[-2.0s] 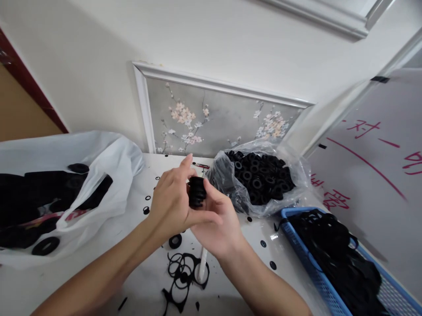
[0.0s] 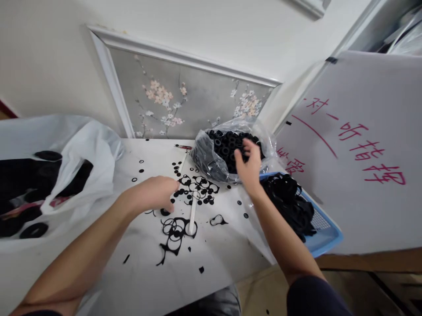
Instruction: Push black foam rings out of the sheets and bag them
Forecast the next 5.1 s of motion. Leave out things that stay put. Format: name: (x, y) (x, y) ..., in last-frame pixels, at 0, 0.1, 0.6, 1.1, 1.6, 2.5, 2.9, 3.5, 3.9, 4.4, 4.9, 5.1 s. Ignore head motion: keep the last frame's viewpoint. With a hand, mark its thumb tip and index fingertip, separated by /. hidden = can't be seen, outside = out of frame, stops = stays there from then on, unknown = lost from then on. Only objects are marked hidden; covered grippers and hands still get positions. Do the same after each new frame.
black foam ring: (166, 210) (168, 209) (183, 207) (188, 216) (194, 208) hidden hidden hidden hidden hidden hidden hidden
long white pick tool: (193, 214) (193, 214) (193, 214) (193, 214) (193, 214) (193, 221) (200, 221) (228, 196) (243, 195) (241, 192) (229, 195) (238, 205)
bunch of black foam scraps: (174, 234) (174, 234) (174, 234) (174, 234) (174, 234) (171, 232) (175, 218) (191, 188) (198, 187) (204, 189) stops
left hand: (179, 199)/(177, 193) (177, 206)/(176, 202) (182, 212)/(180, 202) (183, 224)/(183, 226) (180, 232)/(177, 218) (179, 239)/(177, 233) (182, 211)/(178, 215) (196, 182)/(195, 178) (205, 177)/(204, 178) (211, 195)/(209, 184) (216, 193)/(208, 185) (210, 188)/(206, 192)
right hand: (235, 155)/(238, 145) (212, 179)/(210, 174) (187, 215)/(184, 206) (185, 230)/(183, 209) (195, 220)/(191, 199) (193, 211)/(192, 202) (198, 211)/(196, 207) (212, 207)/(216, 200) (226, 195)/(221, 196) (230, 192)/(231, 199) (231, 201)/(229, 207) (222, 197)/(224, 198)

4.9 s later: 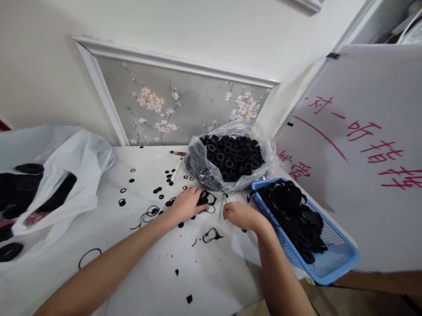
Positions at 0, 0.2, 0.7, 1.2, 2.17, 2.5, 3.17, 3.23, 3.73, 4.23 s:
long white pick tool: (222, 209) (232, 220) (230, 217) stops
bunch of black foam scraps: (202, 199) (201, 201) (192, 208) (187, 216) (189, 214) (187, 213) (191, 214) (191, 214) (290, 183) hidden
thin black foam loop: (90, 259) (90, 259) (90, 262) (90, 265) (170, 222) (170, 220) hidden hidden hidden hidden
jagged black foam offcut: (212, 235) (212, 235) (212, 235) (200, 231) hidden hidden hidden hidden hidden hidden
left hand: (210, 205)/(203, 196) (204, 200)/(199, 204) (185, 218)/(186, 210) (91, 263)/(100, 255) (171, 205)/(170, 209) (171, 205)/(171, 203) (177, 197)/(176, 196) (170, 190)/(169, 191) (152, 227)/(161, 224) (175, 218)/(170, 221)
right hand: (226, 214)/(225, 221) (216, 210)/(220, 210) (192, 220)/(193, 203) (210, 228)/(206, 230) (190, 228)/(202, 197) (188, 231)/(201, 196) (191, 217)/(186, 215) (194, 216)/(186, 215) (279, 183)/(275, 178) (289, 196)/(309, 176)

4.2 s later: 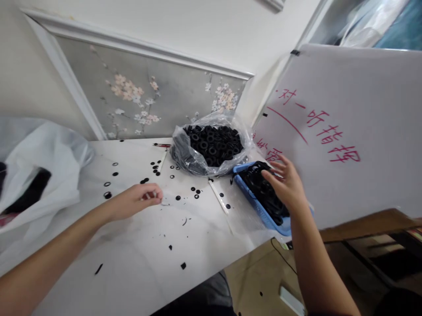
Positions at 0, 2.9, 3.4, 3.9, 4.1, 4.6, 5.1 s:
white plastic bag of foam sheets: (38, 183) (38, 183) (38, 183) (38, 183) (38, 183) outside outside

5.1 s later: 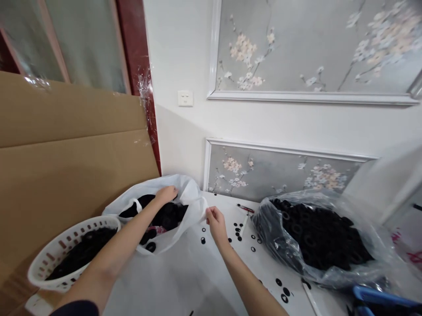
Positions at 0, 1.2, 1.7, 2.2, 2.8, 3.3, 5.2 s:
white plastic bag of foam sheets: (158, 216) (165, 205) (178, 198) (181, 196) (179, 200) (176, 197) (169, 205)
black foam ring sheet: hidden hidden hidden hidden (155, 194) (153, 175) (154, 192)
left hand: (178, 194)/(176, 190) (166, 184)/(163, 179) (167, 179)/(163, 176) (169, 185)/(160, 181) (163, 186)/(158, 183) (160, 165)/(156, 164) (161, 185)/(160, 183)
right hand: (208, 208)/(206, 217) (218, 205)/(214, 211) (211, 206)/(208, 215) (216, 204)/(213, 212) (218, 200)/(215, 207) (217, 201)/(215, 207) (219, 269)/(215, 248)

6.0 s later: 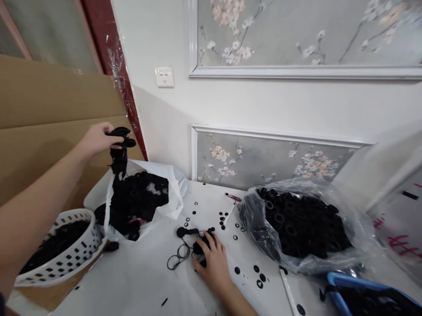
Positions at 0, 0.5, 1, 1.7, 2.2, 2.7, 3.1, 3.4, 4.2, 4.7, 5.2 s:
long white pick tool: (288, 292) (288, 292) (288, 292) (288, 292) (288, 292) (277, 279) outside (292, 307) (271, 220) (264, 233) (263, 234)
black foam ring sheet: (120, 158) (131, 131) (151, 101) (218, 253) stops
small black foam disc: (112, 246) (112, 246) (112, 246) (112, 246) (112, 246) (138, 250) (160, 254) (219, 226) (224, 201) (227, 206) (227, 207)
left hand: (123, 139)/(107, 134) (126, 105)/(107, 102) (129, 54)/(124, 40) (212, 213)/(204, 205) (200, 232)/(205, 219) (121, 243)/(117, 254) (168, 252)/(162, 247) (226, 219)/(224, 218) (230, 209)/(230, 195) (232, 212)/(230, 201) (231, 212)/(230, 201)
right hand: (198, 259)/(196, 240) (198, 260)/(196, 241) (198, 258)/(196, 240) (231, 246)/(230, 231) (238, 262)/(238, 246) (287, 295)/(273, 270) (280, 288)/(265, 273) (256, 241)/(258, 246) (242, 209)/(240, 206) (238, 218)/(237, 211) (237, 219)/(232, 209)

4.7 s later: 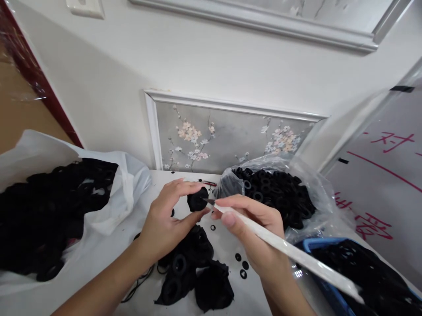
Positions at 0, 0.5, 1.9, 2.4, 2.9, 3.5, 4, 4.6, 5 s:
long white pick tool: (284, 247) (276, 246) (276, 255) (281, 267) (326, 246) (284, 232) (269, 286) (236, 252) (287, 209)
small black foam disc: (197, 199) (198, 200) (198, 204) (198, 201) (206, 207) (204, 215) (203, 216) (202, 214) (215, 225)
left hand: (206, 207)/(201, 191) (205, 206)/(202, 190) (203, 204)/(204, 197) (203, 204)/(198, 196) (210, 218)/(209, 194) (212, 227)/(211, 201) (208, 214)/(206, 202) (200, 215)/(207, 215) (213, 227)/(216, 223)
right hand: (217, 215)/(215, 204) (214, 217)/(206, 203) (213, 217)/(201, 209) (230, 200)/(218, 192) (247, 200)/(247, 193) (234, 210)/(236, 215) (219, 220)/(218, 223) (224, 208)/(219, 211) (251, 191)/(254, 196)

